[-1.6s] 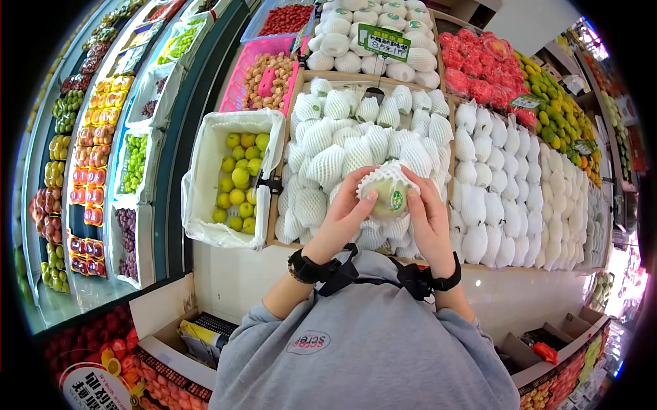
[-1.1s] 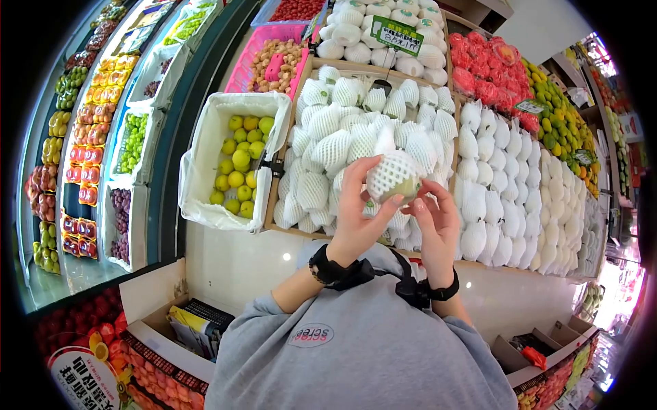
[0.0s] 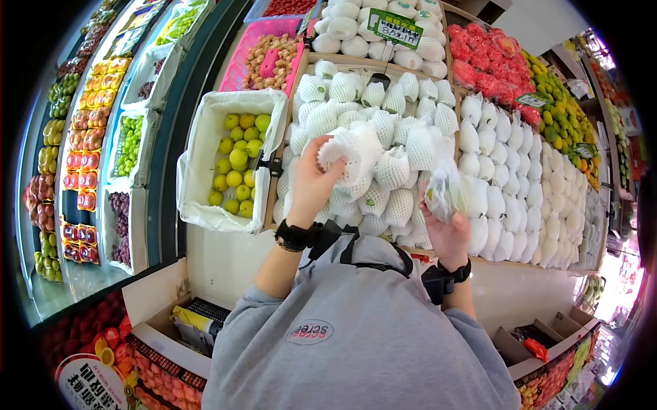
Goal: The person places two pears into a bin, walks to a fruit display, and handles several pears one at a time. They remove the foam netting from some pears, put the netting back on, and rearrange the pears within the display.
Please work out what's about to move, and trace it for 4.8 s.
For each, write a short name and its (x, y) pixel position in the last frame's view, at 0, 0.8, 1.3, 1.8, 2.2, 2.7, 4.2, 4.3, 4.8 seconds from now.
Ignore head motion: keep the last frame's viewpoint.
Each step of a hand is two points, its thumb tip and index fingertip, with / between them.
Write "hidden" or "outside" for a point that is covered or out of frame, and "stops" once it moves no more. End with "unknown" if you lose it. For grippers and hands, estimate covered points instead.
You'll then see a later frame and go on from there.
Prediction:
green pear in thin plastic wrap: (448, 195) (448, 195) (380, 208) (387, 207) (374, 223) (405, 185) (363, 186) (368, 187) (389, 195)
white foam net sleeve: (347, 156) (377, 194) (363, 229) (367, 234) (351, 215) (373, 195) (365, 211) (367, 208) (393, 205)
left hand: (340, 161)/(335, 144) (365, 189)/(360, 177) (361, 209)/(362, 209) (361, 206)/(361, 202) (359, 195)/(361, 184) (378, 205)/(376, 176) (365, 219)/(364, 157) (368, 215)/(366, 162) (363, 179)/(379, 171)
right hand: (453, 219)/(438, 179) (452, 218)/(453, 179) (374, 229)/(393, 190) (376, 224)/(394, 191) (378, 222)/(381, 202) (396, 200)/(406, 173) (388, 210)/(382, 189) (386, 203)/(380, 188) (409, 172)/(406, 166)

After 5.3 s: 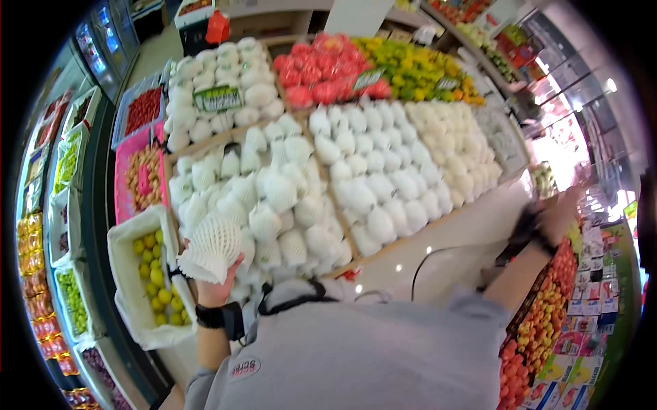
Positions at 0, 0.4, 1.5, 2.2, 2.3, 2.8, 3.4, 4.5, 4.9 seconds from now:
green pear in thin plastic wrap: (214, 246) (253, 219) (237, 270) (245, 264) (243, 261) (267, 246) (266, 250) (264, 259) (261, 275)
white foam net sleeve: (211, 249) (256, 222) (242, 276) (250, 272) (251, 267) (275, 253) (272, 261) (267, 268) (265, 280)
left hand: (189, 240)/(210, 224) (221, 223)/(250, 207) (210, 273)/(223, 257) (219, 269)/(229, 252) (227, 268)/(227, 251) (271, 272)/(244, 257) (266, 276)/(247, 265) (245, 248)/(241, 246) (249, 254)/(240, 253)
right hand: (401, 155)/(417, 124) (390, 186)/(392, 158) (347, 369)/(325, 375) (301, 264)/(287, 243) (268, 257)/(260, 236) (286, 239)/(262, 246) (282, 244)/(259, 247) (271, 249)/(257, 243) (265, 253)/(248, 267)

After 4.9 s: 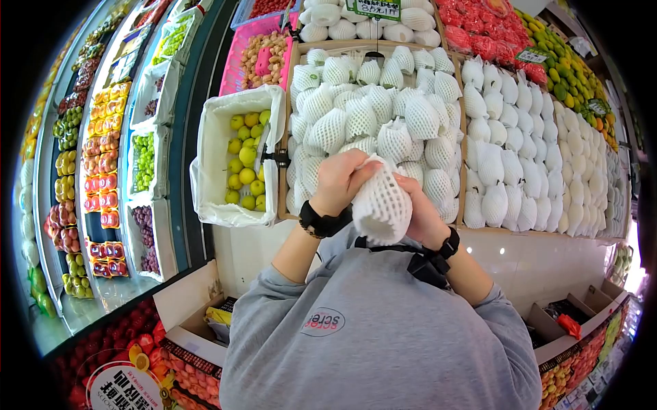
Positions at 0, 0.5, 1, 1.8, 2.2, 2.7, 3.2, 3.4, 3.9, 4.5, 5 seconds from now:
green pear in thin plastic wrap: (380, 195) (385, 160) (331, 138) (412, 173) (385, 178) (376, 172) (384, 128) (427, 126) (420, 49) (401, 75) (397, 70)
white foam net sleeve: (381, 203) (383, 162) (328, 140) (408, 172) (383, 179) (375, 172) (382, 129) (427, 126) (420, 49) (401, 75) (397, 70)
left hand: (378, 165)/(367, 160) (378, 172)/(373, 142) (311, 162)/(325, 140) (401, 191)/(406, 158) (366, 171)/(384, 166) (363, 167)/(375, 156) (383, 150)/(372, 120) (405, 156)/(400, 110) (403, 71)/(406, 64) (394, 87)/(393, 72) (393, 82)/(389, 71)
right hand: (394, 173)/(367, 180) (403, 152)/(386, 145) (572, 301)/(579, 281) (435, 212)/(450, 194) (390, 199)/(406, 191) (385, 183)/(386, 172) (421, 140)/(398, 131) (432, 124)/(425, 117) (424, 58)/(431, 60) (400, 82)/(414, 76) (397, 80)/(406, 75)

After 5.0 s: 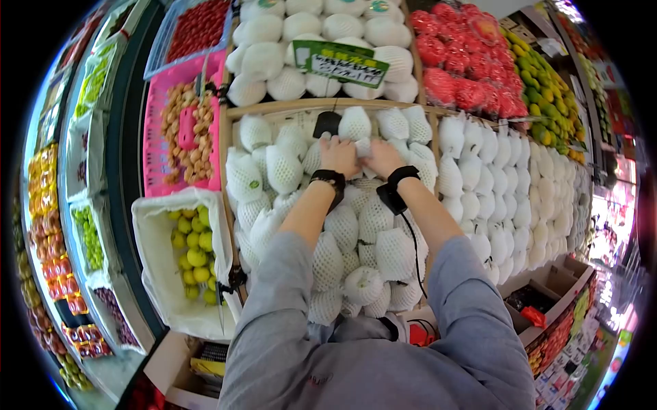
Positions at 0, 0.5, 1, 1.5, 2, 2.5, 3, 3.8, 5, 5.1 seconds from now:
green pear in thin plastic wrap: (361, 151) (356, 164) (345, 160) stops
white foam net sleeve: (361, 151) (356, 164) (345, 160) stops
pear in white foam net: (395, 253) (395, 253) (395, 253) (395, 253) (390, 247) (391, 247) (366, 131) (334, 122) (340, 127) (340, 127)
pear in white foam net: hidden hidden hidden hidden hidden (288, 395) (293, 304) (297, 107) (314, 114) (315, 115)
left hand: (357, 168)/(351, 151) (350, 174)/(353, 155) (353, 171)/(336, 139) (323, 151)/(307, 138) (267, 128)/(255, 115) (238, 402)/(223, 394) (293, 320)/(284, 291) (309, 114)/(283, 107) (326, 122)/(299, 110) (326, 124)/(300, 113)
right hand: (361, 161)/(371, 149) (359, 161)/(374, 147) (352, 134)/(371, 109) (393, 157)/(403, 142) (379, 266)/(404, 235) (385, 262)/(405, 226) (355, 142)/(374, 117) (326, 134)/(348, 118) (316, 170)/(305, 166) (318, 173)/(307, 170)

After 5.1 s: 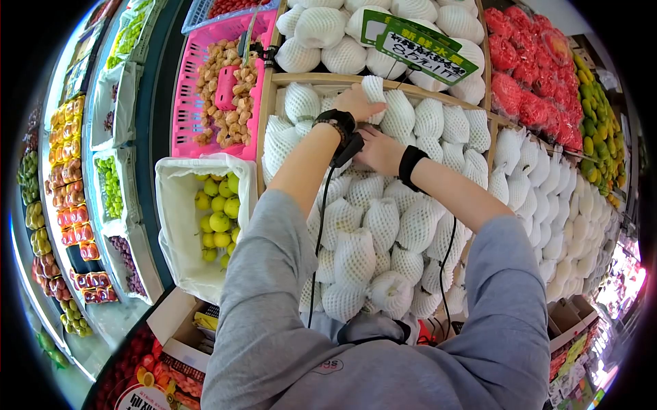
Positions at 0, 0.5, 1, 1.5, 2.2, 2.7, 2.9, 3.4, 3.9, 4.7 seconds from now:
pear in white foam net: (418, 224) (418, 224) (418, 221) (432, 217) (326, 92) (329, 95) (326, 94) (330, 99) stops
pear in white foam net: (391, 293) (391, 293) (391, 293) (391, 293) (391, 293) (391, 293) (391, 293) (391, 293) (391, 287) (365, 162)
left hand: (384, 109)/(356, 91) (386, 102)/(352, 90) (357, 131)/(345, 111) (346, 141)/(345, 119) (343, 141)/(345, 127) (336, 151)/(318, 125) (337, 151)/(316, 121) (245, 77)/(259, 80) (254, 349)/(242, 316) (362, 278)/(333, 242)
right hand: (366, 160)/(355, 154) (438, 170)/(433, 156) (401, 234)/(432, 210) (426, 235)/(444, 199) (323, 112)/(324, 76) (321, 111)/(328, 83) (322, 110)/(326, 84) (435, 270)/(438, 248) (386, 306)/(410, 277) (360, 172)/(383, 158)

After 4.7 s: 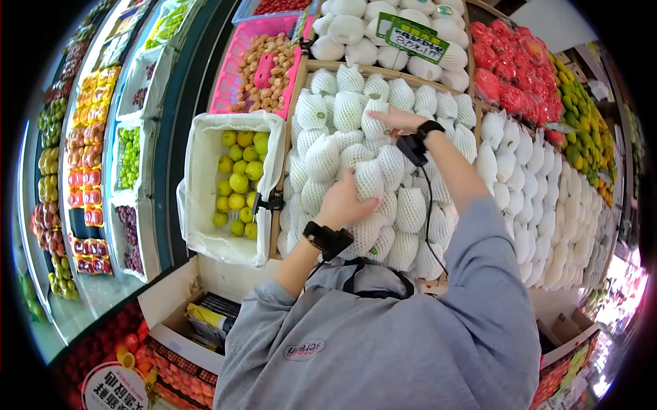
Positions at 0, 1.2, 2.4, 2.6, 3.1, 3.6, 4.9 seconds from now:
pear in white foam net: (369, 180) (431, 136) (409, 118) (414, 129) stops
pear in white foam net: (363, 232) (363, 232) (435, 136) (441, 137) stops
pear in white foam net: (445, 183) (445, 183) (445, 183) (445, 183) (446, 167) (462, 140) (462, 148)
pear in white foam net: (322, 159) (322, 159) (322, 159) (322, 159) (324, 155) (324, 153) (301, 149)
pear in white foam net: hidden (440, 224) (440, 224) (440, 224) (440, 224) (440, 224) (447, 185)
left hand: (374, 200)/(349, 171) (388, 121)/(374, 108) (412, 145)/(417, 136) (392, 140)/(398, 129) (334, 176)/(308, 149) (332, 168)/(308, 151) (310, 148)/(295, 135)
right hand: (373, 116)/(389, 119) (383, 225)/(395, 207) (427, 147)/(431, 123) (449, 138)/(454, 124) (430, 175)/(455, 165) (448, 148)/(462, 131) (440, 204)/(469, 186)

